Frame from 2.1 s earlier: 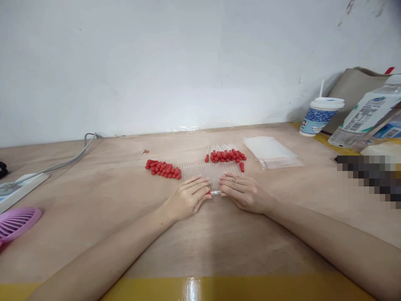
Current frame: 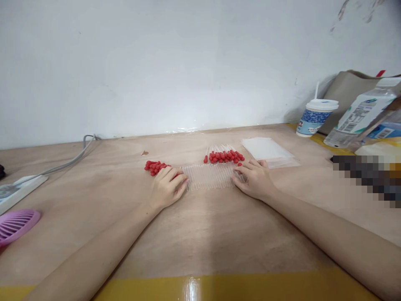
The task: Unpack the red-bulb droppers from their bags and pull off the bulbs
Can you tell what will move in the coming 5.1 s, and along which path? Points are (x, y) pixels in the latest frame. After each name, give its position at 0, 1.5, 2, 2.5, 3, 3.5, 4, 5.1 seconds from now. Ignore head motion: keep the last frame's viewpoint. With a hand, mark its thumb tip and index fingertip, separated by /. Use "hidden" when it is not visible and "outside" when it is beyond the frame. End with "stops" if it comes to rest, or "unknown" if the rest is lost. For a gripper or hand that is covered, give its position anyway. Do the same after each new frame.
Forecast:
red rubber bulb: (206, 159) (193, 175) (203, 188) (208, 194) (207, 194) (205, 195) (202, 198) (167, 165)
clear glass dropper tube: (208, 150) (205, 168) (214, 188) (214, 193) (213, 193) (212, 195) (212, 197) (235, 172)
left hand: (186, 181)/(187, 180) (191, 178)/(191, 177) (201, 192)/(203, 184) (210, 194)/(212, 188) (209, 196)/(212, 192) (206, 198)/(209, 196) (203, 201)/(207, 198) (169, 168)/(166, 165)
right hand: (234, 175)/(235, 172) (229, 178)/(226, 159) (217, 189)/(213, 186) (215, 192)/(209, 187) (217, 196)/(214, 195) (218, 198)/(216, 198) (222, 198)/(216, 198) (232, 172)/(231, 170)

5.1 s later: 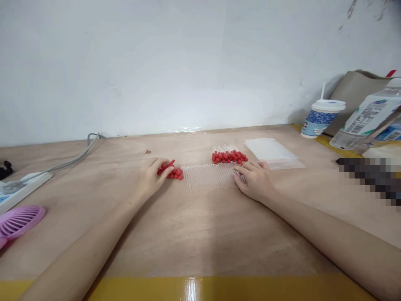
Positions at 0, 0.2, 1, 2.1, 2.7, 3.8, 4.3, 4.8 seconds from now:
red rubber bulb: hidden hidden hidden hidden hidden (197, 154) (197, 153) (195, 188)
clear glass dropper tube: hidden hidden hidden hidden hidden (204, 149) (206, 145) (208, 185)
left hand: (171, 167)/(169, 164) (177, 170)/(175, 167) (176, 175)/(174, 169) (171, 160)/(172, 164) (218, 154)/(211, 156) (200, 153)/(199, 150) (201, 152)/(199, 149) (196, 192)/(199, 189)
right hand: (235, 173)/(234, 171) (232, 175)/(234, 171) (230, 176)/(234, 170) (230, 175)/(234, 170) (244, 162)/(240, 170) (242, 163)/(241, 171) (242, 163)/(240, 170) (217, 193)/(213, 180)

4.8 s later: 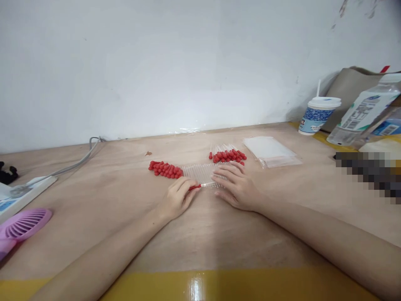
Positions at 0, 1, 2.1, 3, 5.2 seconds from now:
red rubber bulb: (195, 187) (208, 194) (205, 198) (161, 159) hidden
clear glass dropper tube: (208, 184) (213, 193) (212, 197) (233, 169) hidden
left hand: (197, 191)/(199, 188) (208, 195)/(213, 189) (205, 199)/(211, 197) (161, 164)/(164, 158) unknown
right hand: (217, 191)/(213, 179) (215, 193)/(213, 195) (218, 199)/(215, 198) (232, 171)/(230, 169) (238, 162)/(240, 171)

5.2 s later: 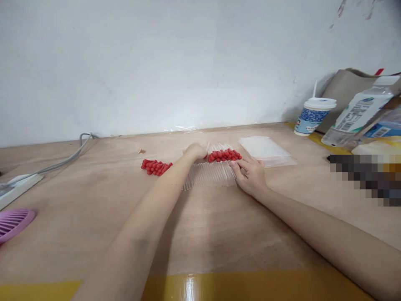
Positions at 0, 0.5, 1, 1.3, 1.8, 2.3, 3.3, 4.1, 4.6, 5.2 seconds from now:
red-bulb glass dropper: hidden (200, 177) (203, 188) (206, 192) (207, 193) (208, 193) (209, 192) (208, 195) (226, 174) (225, 171)
right hand: (233, 163)/(234, 171) (220, 179)/(219, 164) (213, 190)/(208, 187) (211, 191)/(206, 187) (212, 195)/(209, 193) (213, 197)/(212, 196) (215, 196)/(213, 197) (215, 198)/(212, 197) (228, 178)/(225, 176) (227, 171)/(222, 171)

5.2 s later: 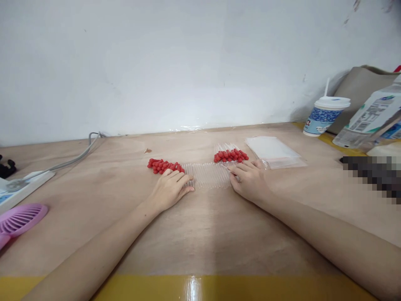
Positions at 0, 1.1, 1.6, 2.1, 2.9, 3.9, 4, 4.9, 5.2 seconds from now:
red-bulb glass dropper: (232, 171) (217, 183) (251, 161) (248, 164) (247, 168) (250, 169) stops
red rubber bulb: hidden hidden hidden (216, 158) (216, 156) (215, 145) (212, 144) (208, 188) (208, 187)
left hand: (195, 188)/(190, 181) (209, 197)/(208, 189) (230, 193)/(226, 180) (228, 188)/(223, 171) (222, 157)/(218, 153) (219, 150)/(216, 146) (217, 149)/(213, 145) (203, 189)/(205, 186) (210, 192)/(211, 180)
right hand: (234, 171)/(228, 171) (224, 181)/(219, 180) (253, 161)/(254, 163) (249, 163)/(251, 164) (249, 162)/(250, 169) (253, 160)/(255, 169) (253, 159)/(256, 169) (222, 192)/(215, 182) (221, 188)/(217, 184)

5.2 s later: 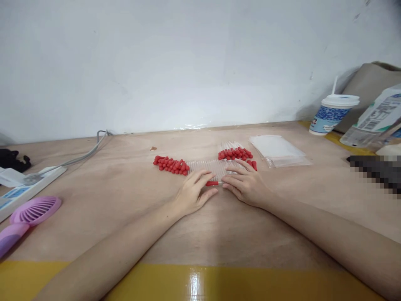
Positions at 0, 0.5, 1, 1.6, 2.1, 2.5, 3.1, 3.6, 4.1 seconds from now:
red rubber bulb: (212, 183) (217, 187) (214, 189) (196, 179) (188, 168) (188, 170) (187, 168) (168, 157) (158, 154)
clear glass dropper tube: (222, 183) (221, 186) (219, 188) (246, 166) (253, 156) (250, 164) (248, 167) hidden hidden
left hand: (214, 189)/(216, 177) (216, 189)/(220, 183) (214, 191)/(217, 187) (195, 180)/(198, 175) (187, 173)/(189, 167) (191, 175)/(188, 170) (190, 174)/(187, 169) (171, 161)/(165, 156) (159, 157)/(159, 155)
right hand: (225, 185)/(222, 181) (223, 188)/(222, 189) (225, 191)/(223, 191) (248, 166)/(244, 162) (258, 160)/(256, 158) (253, 164)/(249, 162) (250, 169)/(248, 166) (244, 174)/(246, 168) (245, 169)/(247, 164)

